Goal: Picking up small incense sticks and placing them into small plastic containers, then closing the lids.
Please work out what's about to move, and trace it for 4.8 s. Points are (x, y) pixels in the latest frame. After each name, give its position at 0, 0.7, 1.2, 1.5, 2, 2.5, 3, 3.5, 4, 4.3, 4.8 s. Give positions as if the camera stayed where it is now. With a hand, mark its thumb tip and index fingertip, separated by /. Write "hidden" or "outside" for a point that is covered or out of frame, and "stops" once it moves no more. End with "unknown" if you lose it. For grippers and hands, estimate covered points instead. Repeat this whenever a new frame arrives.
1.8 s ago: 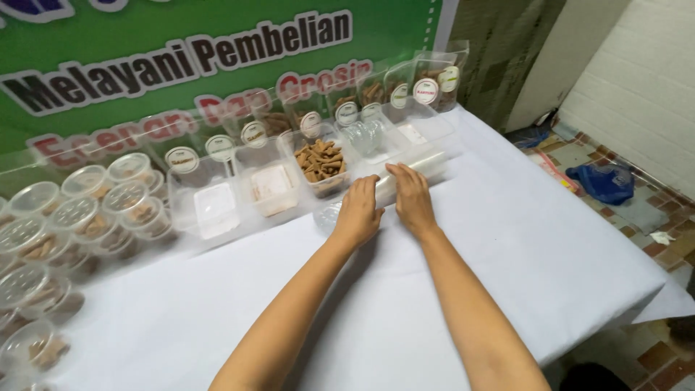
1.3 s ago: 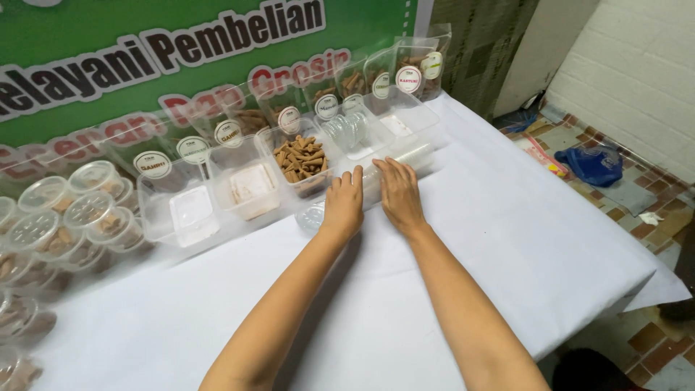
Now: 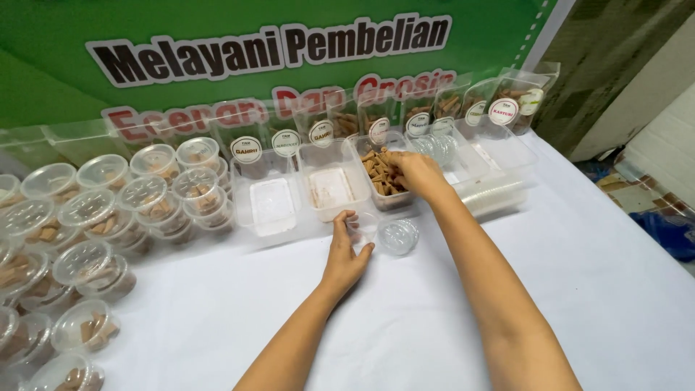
brown incense cone: hidden (357, 220) (365, 228) (360, 235) (360, 232) hidden hidden hidden hidden hidden hidden
brown incense cone: hidden hidden hidden hidden (394, 165) (363, 230) (366, 231) (364, 235) hidden hidden hidden
brown incense cone: hidden hidden hidden hidden hidden hidden hidden hidden hidden (392, 173) (368, 229)
right hand: (400, 181)/(388, 164) (362, 222)/(354, 214) (361, 223)/(358, 223) (402, 169)/(397, 166) (395, 171)/(396, 164) (366, 230)/(367, 227) (373, 239)/(375, 237) (409, 159)/(402, 154) (403, 163)/(399, 154) (394, 180)/(393, 173) (376, 231)/(374, 228)

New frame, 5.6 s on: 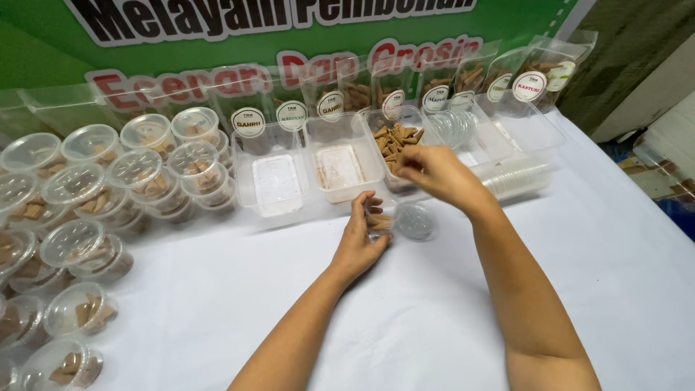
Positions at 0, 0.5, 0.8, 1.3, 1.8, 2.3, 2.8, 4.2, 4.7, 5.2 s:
small clear plastic cup: (379, 217) (376, 216) (374, 216) (376, 218) (376, 216) (372, 218) (366, 233) (354, 278) (336, 270) (341, 263)
round clear plastic lid: hidden hidden hidden hidden hidden (409, 216) (430, 209) (356, 266) (336, 264) (341, 256)
brown incense cone: hidden (389, 147) (400, 133) (372, 207) (375, 209) hidden hidden hidden hidden hidden
left hand: (389, 238)/(374, 193) (387, 236)/(368, 195) (388, 235)/(368, 192) (388, 235)/(372, 189) (385, 234)/(371, 191) (385, 234)/(363, 192) (380, 245)/(352, 204) (358, 279)/(347, 262) (323, 265)/(325, 247) (325, 258)/(319, 240)
right hand: (399, 173)/(397, 173) (389, 150)/(390, 143) (401, 136)/(403, 128) (373, 213)/(373, 212) (374, 208)/(372, 203) (419, 234)/(417, 226) (444, 209)/(449, 196) (364, 248)/(361, 235) (349, 266)/(345, 243) (365, 251)/(350, 232)

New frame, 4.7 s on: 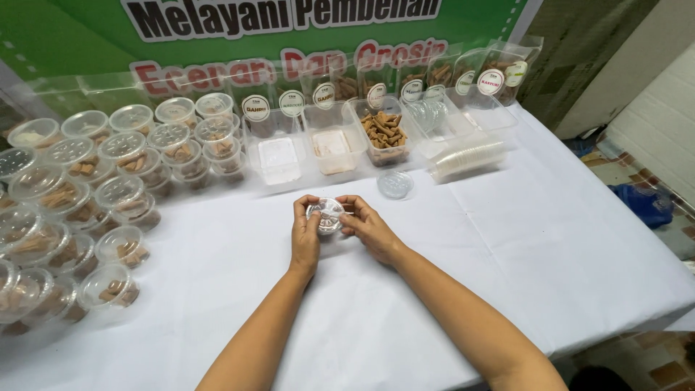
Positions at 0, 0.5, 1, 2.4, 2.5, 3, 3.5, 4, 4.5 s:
small clear plastic cup: (327, 219) (331, 213) (334, 217) stops
left hand: (317, 214)/(319, 201) (318, 209)/(314, 196) (321, 210)/(316, 202) (331, 215)/(312, 202) (326, 211)/(319, 204) stops
right hand: (338, 214)/(335, 199) (350, 200)/(339, 189) (346, 205)/(336, 193) (352, 200)/(347, 188) stops

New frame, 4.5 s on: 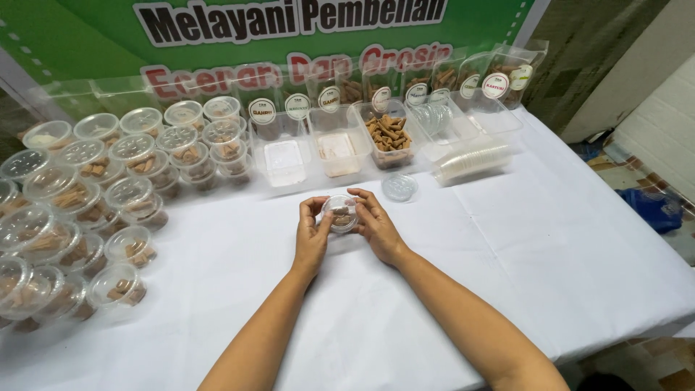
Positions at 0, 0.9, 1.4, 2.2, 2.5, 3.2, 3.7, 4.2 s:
small clear plastic cup: (341, 217) (343, 214) (336, 212) (341, 219) (341, 215) (341, 221) (339, 212) (318, 208)
round clear plastic lid: (341, 213) (343, 209) (336, 208) (341, 216) (341, 211) (341, 217) (338, 208) (318, 203)
left hand: (331, 212)/(325, 202) (333, 213)/(318, 197) (322, 210)/(310, 196) (327, 212)/(324, 208) (329, 213)/(319, 200) (325, 210)/(329, 206) (329, 211)/(321, 199) (301, 217)/(299, 211)
right hand: (356, 202)/(348, 190) (358, 201)/(348, 188) (346, 212)/(343, 189) (356, 204)/(347, 192) (354, 205)/(347, 189) (357, 201)/(341, 193) (353, 207)/(345, 190) (330, 205)/(330, 198)

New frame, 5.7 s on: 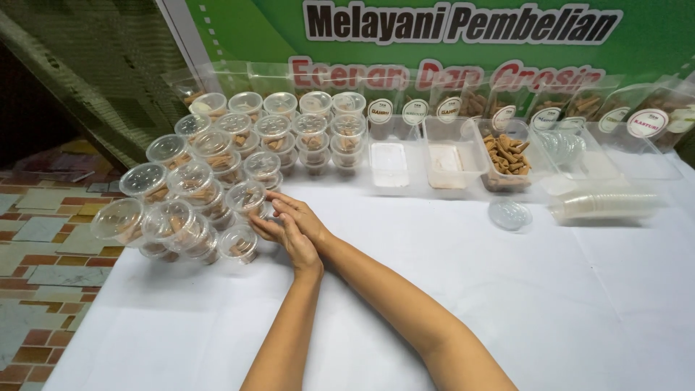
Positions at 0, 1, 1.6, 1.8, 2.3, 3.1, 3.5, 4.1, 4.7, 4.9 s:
small clear plastic cup: hidden hidden hidden hidden hidden (502, 199) (477, 198) (480, 196) (487, 205) (487, 204)
brown incense cone: hidden hidden hidden hidden hidden hidden hidden (508, 147) (485, 199) (486, 200)
left hand: (280, 215)/(253, 215) (351, 225)/(321, 213) (467, 256)/(468, 224) (529, 235)/(535, 204) (559, 216)/(571, 184) (498, 207)/(488, 177) (486, 211)/(469, 181) (487, 211)/(474, 178) (495, 222)/(488, 188) (495, 222)/(488, 187)
right hand: (274, 201)/(264, 194) (354, 224)/(345, 221) (601, 202)/(584, 183) (594, 203)/(587, 182) (596, 206)/(598, 182) (525, 194)/(519, 184) (528, 152)/(524, 149) (510, 155)/(513, 154) (489, 208)/(488, 207) (488, 207)/(487, 206)

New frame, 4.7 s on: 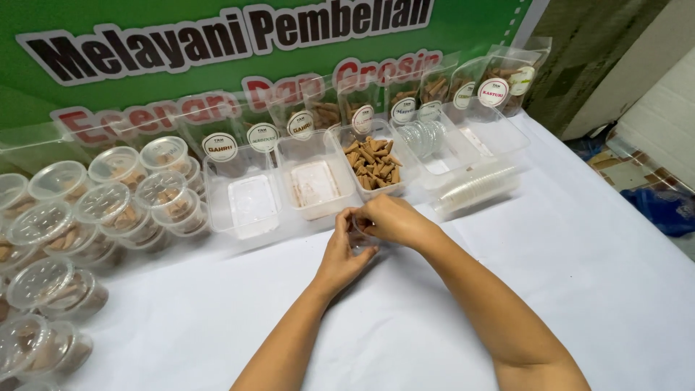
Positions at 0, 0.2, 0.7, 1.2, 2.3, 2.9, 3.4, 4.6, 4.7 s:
brown incense cone: hidden hidden hidden (376, 144) (359, 222) (359, 228) hidden hidden hidden
left hand: (376, 248)/(359, 211) (376, 248)/(359, 210) (372, 242)/(346, 204) (372, 242)/(347, 202) (372, 244)/(350, 205) (372, 238)/(347, 204) (374, 243)/(348, 203) (378, 252)/(367, 210) (379, 253)/(366, 211)
right hand: (368, 231)/(367, 230) (366, 232)/(365, 230) (389, 147)/(375, 144) (376, 144)/(375, 142) (361, 225)/(367, 222) (386, 154)/(382, 153) (382, 151)/(379, 145) (375, 231)/(378, 228) (375, 232)/(377, 227)

